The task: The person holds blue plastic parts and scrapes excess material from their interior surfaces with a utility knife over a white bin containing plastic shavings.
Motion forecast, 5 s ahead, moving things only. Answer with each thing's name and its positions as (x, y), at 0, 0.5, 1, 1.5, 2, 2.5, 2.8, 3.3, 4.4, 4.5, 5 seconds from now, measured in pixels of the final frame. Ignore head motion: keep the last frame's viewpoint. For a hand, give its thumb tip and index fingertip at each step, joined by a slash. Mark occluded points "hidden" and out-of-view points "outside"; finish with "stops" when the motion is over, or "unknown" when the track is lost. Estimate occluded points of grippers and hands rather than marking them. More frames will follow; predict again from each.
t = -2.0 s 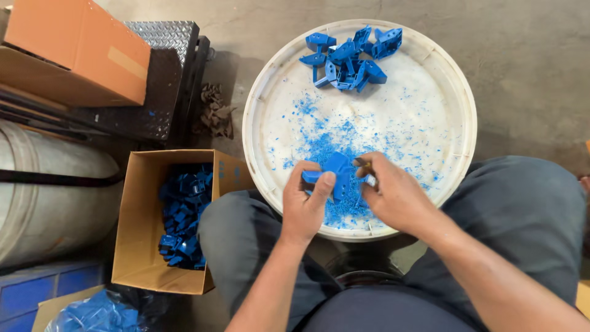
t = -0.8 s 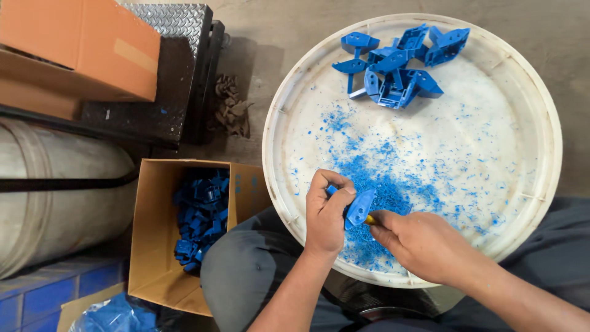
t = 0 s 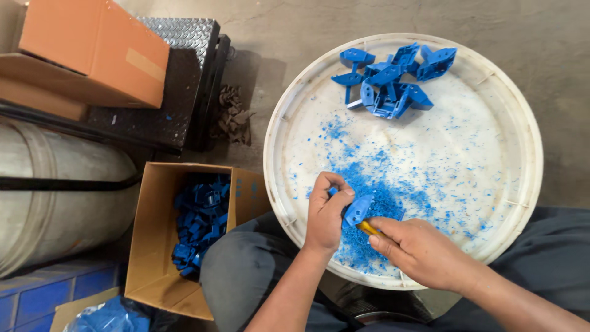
yellow utility knife: (369, 229) (377, 207) (367, 226) (369, 221) (368, 215) (368, 214) (363, 224) (365, 221) (414, 223) (412, 229) (408, 233)
left hand: (350, 192)/(345, 185) (345, 183)/(345, 185) (343, 192)/(340, 197) (338, 189)/(336, 195) (340, 190)/(338, 197) (339, 191)/(338, 197) (339, 191)/(337, 197) (340, 190)/(338, 197) (339, 183)/(341, 185) (347, 188)/(349, 191) (390, 229)/(365, 183)
right hand: (371, 241)/(374, 239) (379, 218)/(376, 225) (368, 236)/(369, 240) (370, 232)/(368, 221) (371, 228)/(368, 216) (373, 226)/(370, 217) (369, 237)/(364, 223) (369, 234)/(368, 223) (386, 202)/(380, 211) (384, 204)/(382, 212) (386, 200)/(383, 218)

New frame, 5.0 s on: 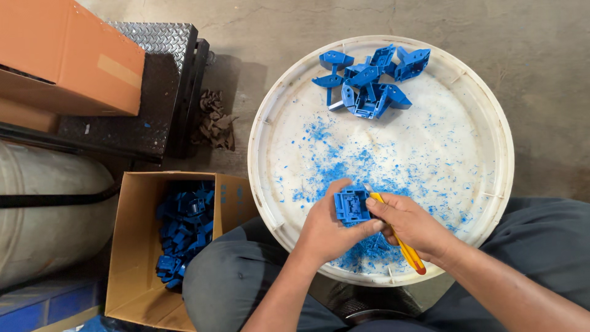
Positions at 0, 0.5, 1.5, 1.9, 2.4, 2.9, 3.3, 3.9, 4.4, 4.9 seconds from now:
blue plastic part: (352, 206) (343, 205) (351, 219) (352, 219) (351, 218) (347, 212) stops
yellow utility knife: (395, 231) (394, 202) (376, 224) (374, 224) (370, 223) (368, 215) (368, 213) (367, 209) (374, 216) (372, 215)
left hand: (377, 228)/(351, 183) (368, 227)/(349, 193) (366, 245)/(366, 209) (365, 244)/(367, 211) (370, 239)/(363, 206) (372, 228)/(360, 201) (376, 224)/(360, 201) (377, 222)/(356, 200) (368, 236)/(358, 199) (367, 234)/(357, 200)
right hand: (372, 199)/(370, 217) (385, 205)/(369, 190) (375, 234)/(377, 218) (374, 235)/(379, 220) (374, 230)/(376, 217) (375, 222)/(370, 209) (378, 222)/(370, 208) (375, 215)/(371, 218) (375, 222)/(374, 211) (372, 221)/(373, 210)

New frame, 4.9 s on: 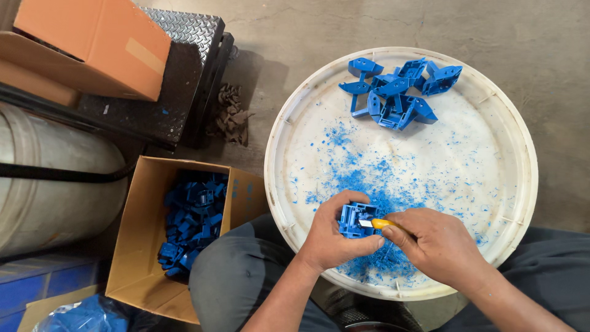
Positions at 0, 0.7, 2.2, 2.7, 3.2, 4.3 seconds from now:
left hand: (379, 243)/(370, 208) (376, 234)/(367, 203) (386, 235)/(370, 205) (387, 236)/(370, 204) (390, 238)/(369, 203) (382, 229)/(367, 204)
right hand: (383, 230)/(385, 220) (390, 224)/(392, 226) (389, 226)/(382, 203) (386, 217)/(396, 232) (386, 218)/(393, 231) (383, 221)/(381, 220)

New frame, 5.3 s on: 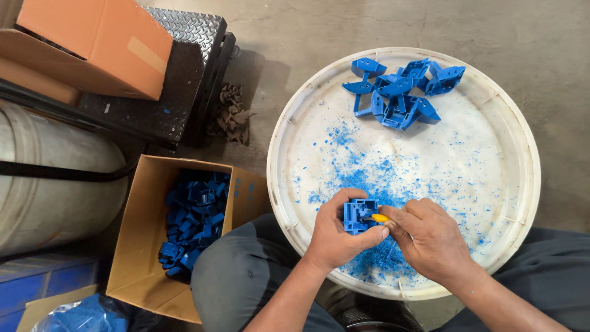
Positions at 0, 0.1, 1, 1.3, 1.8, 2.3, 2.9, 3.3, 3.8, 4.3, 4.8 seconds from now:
blue plastic part: (360, 216) (360, 217) (362, 223) (361, 223) (364, 227) (361, 225) stops
yellow utility knife: (381, 219) (380, 219) (379, 226) (387, 229) (385, 232) (382, 232) (381, 232) (377, 226) (377, 233) (375, 236) (379, 231)
left hand: (384, 233)/(372, 204) (384, 233)/(372, 204) (375, 241)/(373, 210) (375, 243)/(372, 212) (378, 251)/(376, 218) (380, 249)/(376, 216) (378, 250)/(375, 215) (379, 244)/(372, 212) (379, 250)/(376, 216) stops
right hand: (388, 227)/(384, 209) (388, 226)/(384, 210) (383, 231)/(380, 224) (387, 237)/(384, 221) (385, 243)/(387, 227) (386, 242)/(388, 225) (386, 243)/(388, 226) (381, 235)/(383, 225) (380, 237)/(382, 232) (381, 245)/(380, 238) (384, 236)/(385, 232)

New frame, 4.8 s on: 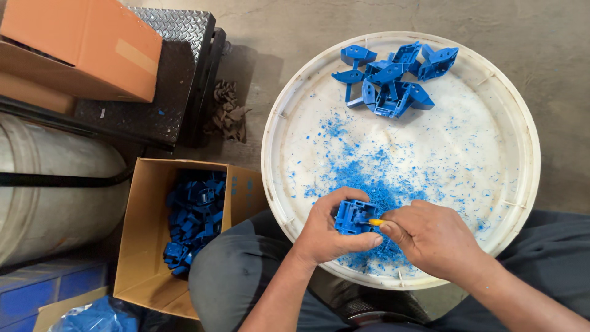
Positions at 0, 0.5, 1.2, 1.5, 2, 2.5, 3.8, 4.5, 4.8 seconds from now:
blue plastic part: (355, 218) (360, 215) (360, 214) (362, 216) (360, 219) (363, 224) (360, 233) stops
yellow utility knife: (377, 222) (379, 218) (383, 217) (381, 219) (382, 222) (379, 226) (378, 234) (379, 227) (383, 226)
left hand: (378, 242)/(369, 205) (385, 240)/(372, 203) (388, 237)/(373, 202) (391, 239)/(374, 204) (382, 245)/(370, 203) (383, 249)/(372, 210) (381, 260)/(373, 218) (388, 256)/(373, 220) (388, 257)/(372, 220)
right hand: (381, 228)/(383, 223) (384, 223)/(390, 222) (387, 223)/(388, 217) (388, 225)/(389, 222) (388, 225)/(393, 225) (385, 232)/(385, 226) (384, 242)/(388, 237) (382, 234)/(390, 236) (389, 230)/(397, 236)

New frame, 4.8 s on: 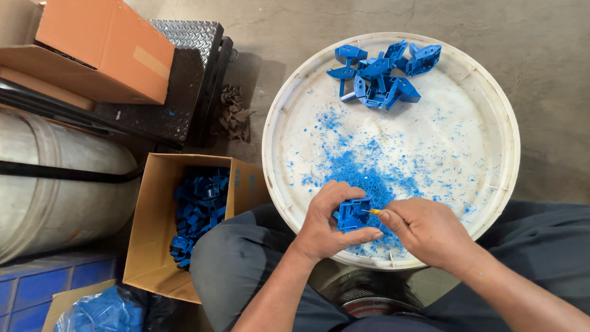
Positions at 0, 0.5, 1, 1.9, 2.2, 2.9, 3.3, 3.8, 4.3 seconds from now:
blue plastic part: (353, 214) (333, 209) (373, 207) (374, 214) (354, 203) (362, 213) (355, 206) (341, 207) (362, 215)
yellow utility knife: (376, 212) (388, 196) (399, 198) (390, 191) (399, 190) (394, 207) (398, 203) (400, 205) (394, 213)
left hand: (379, 236)/(364, 202) (352, 220)/(337, 189) (383, 227)/(371, 195) (398, 237)/(371, 188) (364, 222)/(353, 192) (366, 228)/(362, 200) (363, 224)/(355, 194) (346, 211)/(348, 183) (355, 214)/(368, 198)
right hand: (382, 215)/(391, 222) (392, 202)/(399, 203) (384, 209)/(382, 207) (389, 204)/(376, 202) (399, 196)/(386, 185) (390, 210)/(388, 208) (396, 212)/(386, 201) (377, 223)/(390, 203) (373, 225)/(393, 221)

